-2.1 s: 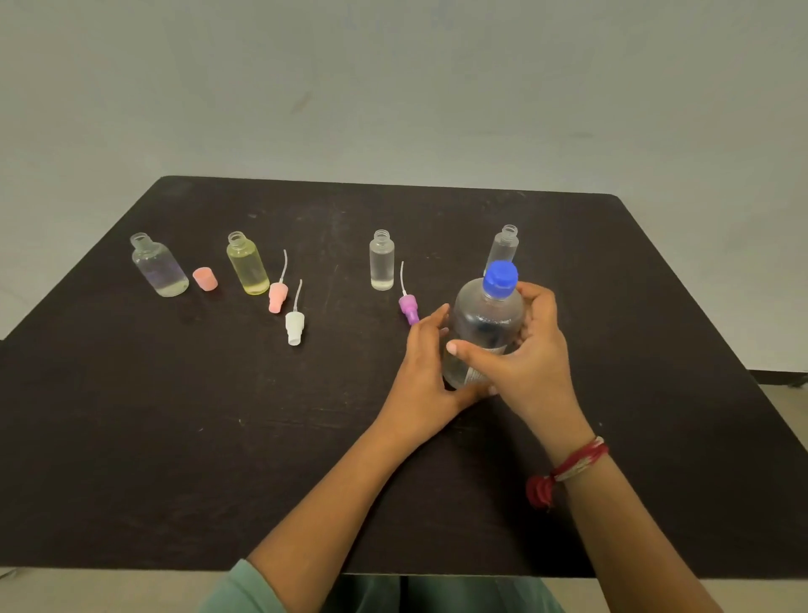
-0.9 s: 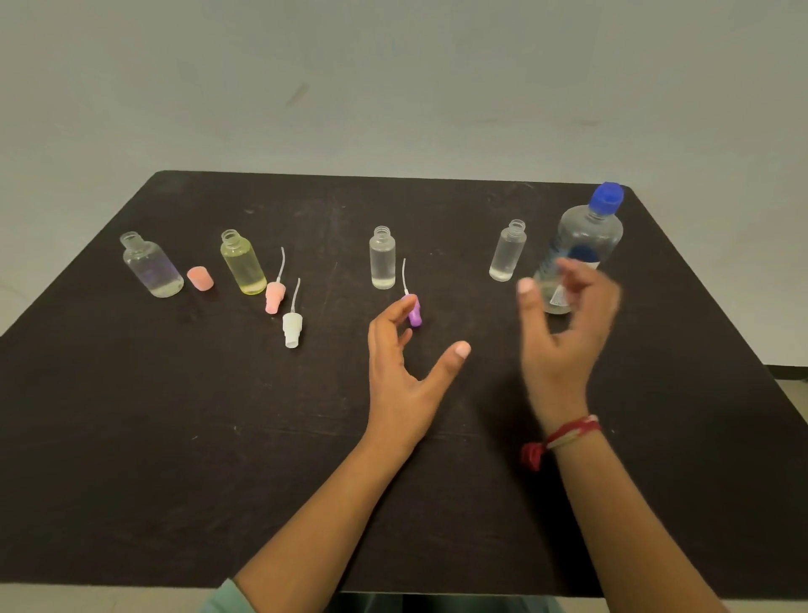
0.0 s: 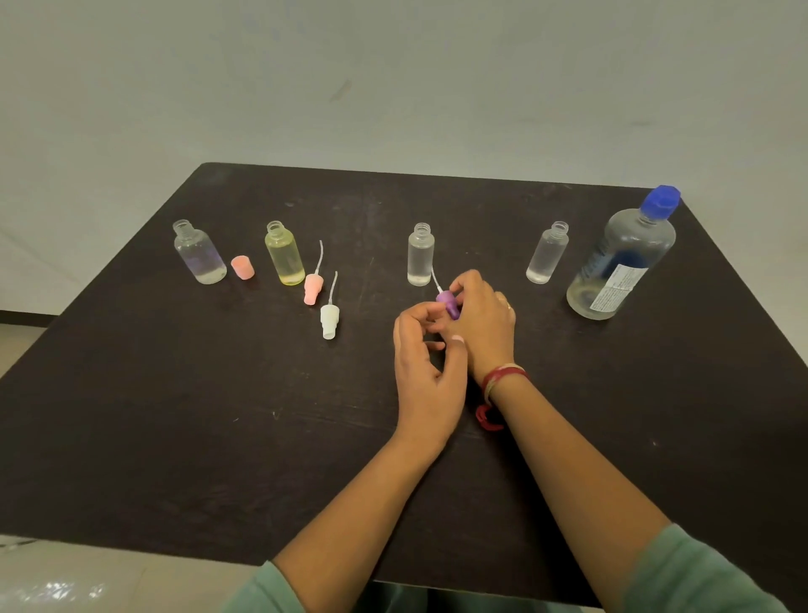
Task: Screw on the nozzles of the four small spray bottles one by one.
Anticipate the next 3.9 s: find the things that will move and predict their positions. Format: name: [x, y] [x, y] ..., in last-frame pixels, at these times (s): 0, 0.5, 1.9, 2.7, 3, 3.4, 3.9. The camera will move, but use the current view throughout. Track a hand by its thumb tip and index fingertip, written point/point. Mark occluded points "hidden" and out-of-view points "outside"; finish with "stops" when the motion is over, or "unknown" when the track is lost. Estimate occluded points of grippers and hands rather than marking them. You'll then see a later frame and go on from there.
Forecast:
purple spray nozzle: [447, 302] [566, 307] [571, 292] [509, 259] [507, 271] stops
small clear bottle: [547, 254] [547, 254] [494, 303] [487, 307] stops
left hand: [455, 338]/[449, 309] [488, 317]/[479, 283] [505, 324]/[486, 312] [502, 324]/[487, 314] [503, 325]/[489, 315] [494, 326]/[486, 318] [499, 323]/[488, 308]
right hand: [437, 302]/[453, 296] [560, 300]/[559, 297] [567, 280]/[559, 281] [492, 262]/[499, 254] [492, 275]/[503, 260] [467, 292]/[511, 245] [479, 292]/[514, 240]

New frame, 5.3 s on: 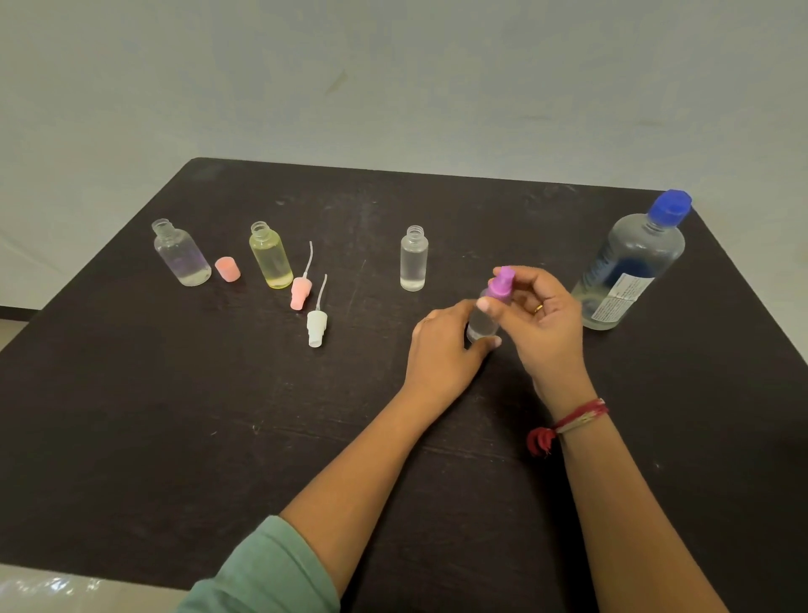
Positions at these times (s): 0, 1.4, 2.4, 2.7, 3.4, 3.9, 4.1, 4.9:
purple spray nozzle: [501, 284] [500, 283] [488, 285] [482, 285] [519, 239] stops
white spray nozzle: [316, 327] [316, 327] [316, 327] [316, 327] [316, 327] [316, 327] [316, 327] [424, 322]
small clear bottle: [482, 320] [486, 323] [477, 324] [472, 315] [502, 272] stops
left hand: [498, 333]/[485, 316] [496, 345]/[483, 330] [491, 346]/[475, 326] [472, 331]/[472, 310] [483, 344]/[448, 265] [347, 275]/[345, 249] [261, 275]/[231, 246] [360, 295]/[352, 261]
right hand: [481, 302]/[494, 269] [485, 294]/[489, 269] [485, 302]/[479, 274] [457, 335]/[478, 296] [493, 280]/[515, 265] [398, 332]/[412, 325] [322, 347]/[351, 308] [414, 325]/[417, 307]

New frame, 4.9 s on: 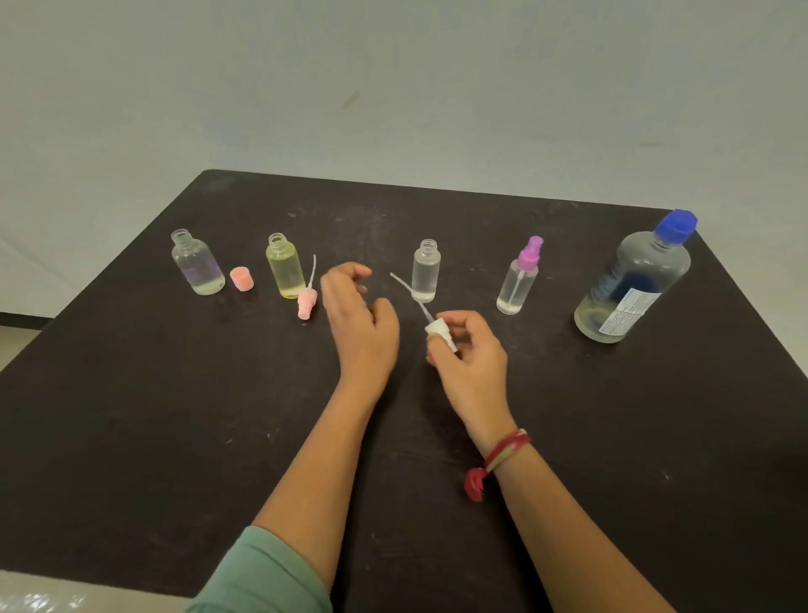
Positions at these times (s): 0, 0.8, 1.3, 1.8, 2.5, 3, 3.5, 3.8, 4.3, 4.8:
white spray nozzle: [441, 334] [503, 307] [522, 278] [450, 268] [439, 279] [452, 294] stops
small clear bottle: [425, 272] [427, 291] [427, 306] [429, 308] [430, 315] [439, 331] stops
left hand: [375, 306]/[369, 274] [452, 299]/[429, 292] [453, 315]/[431, 293] [453, 319]/[435, 294] [456, 322]/[438, 294] [457, 336]/[451, 312] [457, 336]/[451, 313] [464, 336]/[453, 311] [463, 337]/[453, 312] [465, 341]/[458, 318]
right hand: [429, 337]/[432, 319] [495, 307]/[504, 297] [511, 278]/[520, 260] [445, 275]/[441, 252] [428, 287]/[437, 280] [440, 315]/[451, 277] [433, 311]/[445, 272] [435, 304]/[446, 280] [438, 312]/[441, 277] [445, 315]/[452, 267]

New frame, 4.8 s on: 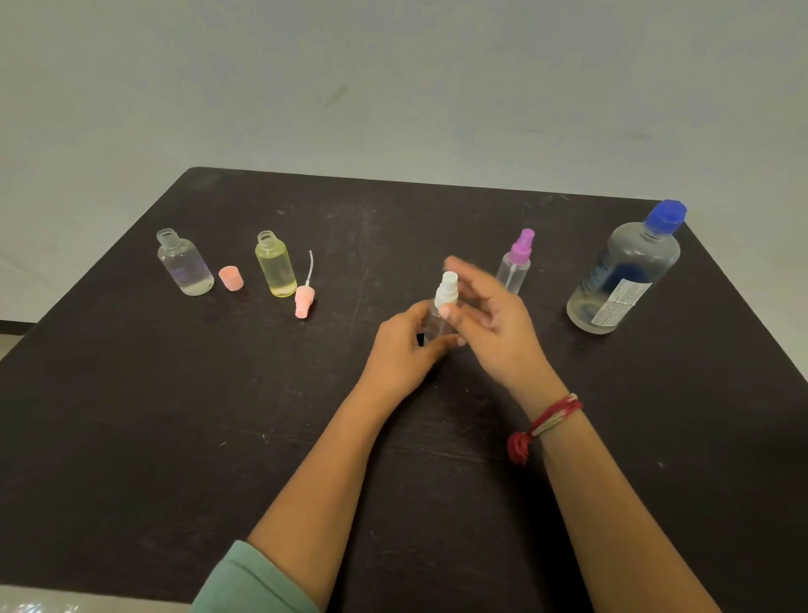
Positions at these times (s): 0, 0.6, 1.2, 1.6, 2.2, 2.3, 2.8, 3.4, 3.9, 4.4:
white spray nozzle: [447, 289] [450, 290] [443, 290] [450, 294] [451, 293] [454, 289] [464, 294] [459, 286] [452, 286] [443, 279]
left hand: [459, 336]/[452, 313] [461, 338]/[456, 307] [459, 339]/[457, 310] [458, 342]/[458, 309] [460, 344]/[461, 312] [457, 334]/[454, 304] [465, 343]/[468, 313] [459, 333]/[456, 309] [454, 331]/[453, 306] [444, 341]/[438, 287]
right hand: [438, 310]/[444, 261] [437, 307]/[430, 277] [442, 305]/[431, 273] [436, 310]/[423, 285] [439, 305]/[427, 294] [443, 300]/[436, 293] [448, 299]/[439, 298] [451, 296]/[440, 295] [446, 293]/[441, 296] [420, 318]/[434, 291]

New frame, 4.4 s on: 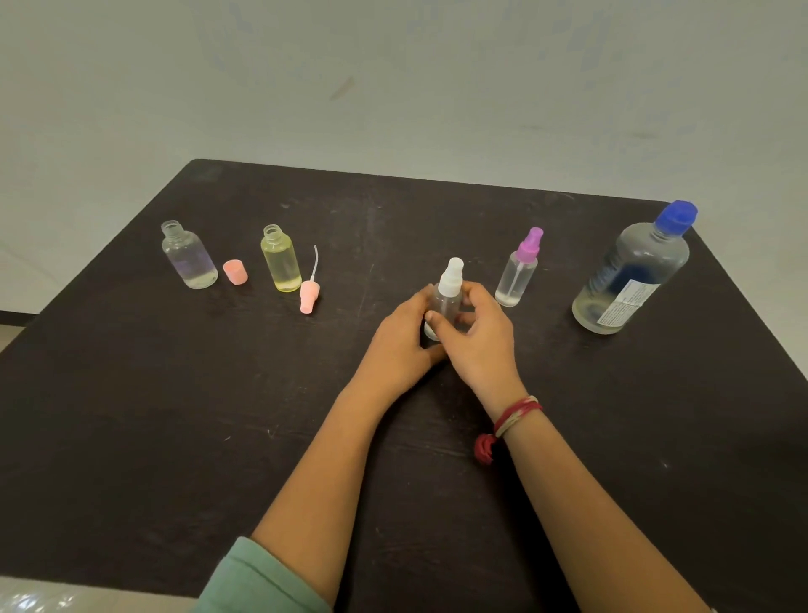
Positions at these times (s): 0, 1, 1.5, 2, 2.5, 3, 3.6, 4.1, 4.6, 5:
white spray nozzle: [451, 277] [430, 231] stops
pink spray nozzle: [309, 296] [309, 296] [309, 296] [345, 297] [408, 302] [499, 270] [482, 250] [406, 269] [407, 281] [406, 274]
small clear bottle: [442, 311] [403, 259] stops
small bottle of yellow liquid: [282, 259] [282, 259] [282, 259] [279, 258] [310, 264] [404, 310] [405, 308] [402, 308] stops
left hand: [450, 339]/[445, 285] [342, 278]/[342, 254] [261, 270]/[238, 249] [297, 271]/[263, 257] [327, 266]/[308, 263] [425, 318]/[403, 303] [426, 319]/[405, 299] [424, 319]/[405, 306] stops
right hand: [426, 316]/[441, 289] [389, 320]/[402, 324] [284, 301]/[319, 275] [336, 300]/[352, 280] [396, 303]/[395, 290] [481, 266]/[489, 256] [477, 243]/[468, 245] [401, 260]/[399, 270] [399, 287]/[391, 262] [391, 281]/[402, 263]

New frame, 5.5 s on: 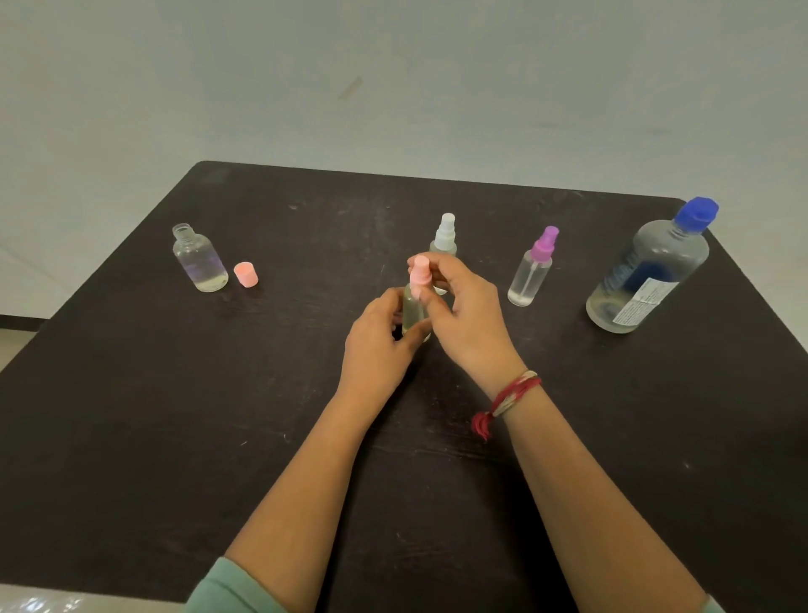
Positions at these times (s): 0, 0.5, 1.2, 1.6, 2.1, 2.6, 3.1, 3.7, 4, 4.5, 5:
pink spray nozzle: [420, 276] [420, 277] [420, 275] [421, 277] [422, 279] [420, 277] [420, 280] [420, 278] [423, 276] [422, 280] [400, 272]
small bottle of yellow liquid: [414, 311] [413, 316] [414, 312] [417, 312] [417, 311] [417, 312] [415, 316] [415, 315] [418, 314] [415, 317] [393, 306]
left hand: [430, 321]/[422, 302] [426, 322]/[420, 297] [430, 320]/[419, 299] [435, 320]/[422, 298] [435, 320]/[423, 301] [431, 322]/[424, 303] [428, 327]/[426, 304] [427, 327]/[426, 301] [425, 322]/[425, 307] [424, 327]/[424, 306] [394, 312]/[398, 286]
right hand: [419, 286]/[410, 261] [395, 292]/[420, 244] [411, 279]/[408, 261] [410, 283]/[409, 270] [416, 277]/[402, 258] [422, 298]/[406, 261] [411, 291]/[402, 260] [412, 291]/[403, 261] [420, 277]/[410, 278] [410, 286]/[402, 284] [383, 312]/[399, 291]

